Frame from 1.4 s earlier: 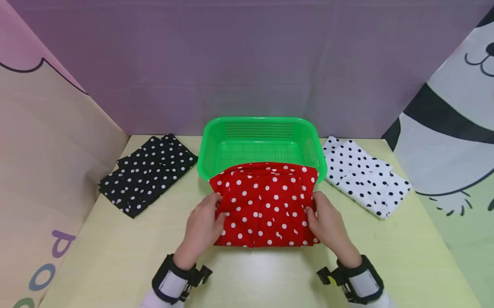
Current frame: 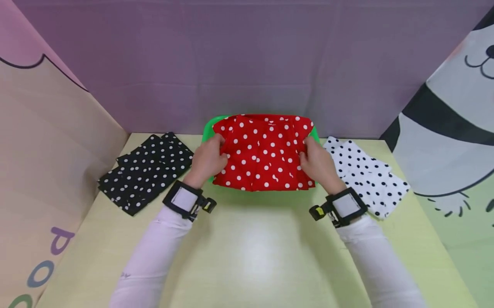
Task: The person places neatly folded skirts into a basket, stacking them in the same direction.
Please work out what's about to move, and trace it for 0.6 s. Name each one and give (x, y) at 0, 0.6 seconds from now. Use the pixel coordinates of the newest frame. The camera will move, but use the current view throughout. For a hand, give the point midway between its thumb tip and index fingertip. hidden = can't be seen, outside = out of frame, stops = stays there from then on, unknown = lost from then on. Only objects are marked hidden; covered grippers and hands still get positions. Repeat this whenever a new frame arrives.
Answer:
red polka-dot skirt: (263, 153) (263, 142)
right hand: (302, 149) (300, 136)

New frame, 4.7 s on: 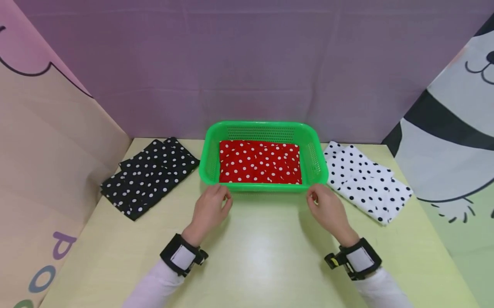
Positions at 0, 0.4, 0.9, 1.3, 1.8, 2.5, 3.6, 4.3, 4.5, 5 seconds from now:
white polka-dot skirt: (367, 181) (367, 181) (367, 181) (368, 180) (368, 183) (368, 203) (360, 236) (335, 238) (324, 237) (297, 237)
left hand: (231, 199) (230, 210) (233, 211) (237, 214) (240, 219) (242, 220) (255, 225) (265, 231) (269, 234) (271, 240)
right hand: (310, 196) (335, 186) (347, 176) (348, 176) (347, 184) (351, 204) (347, 242) (325, 247) (314, 247) (289, 248)

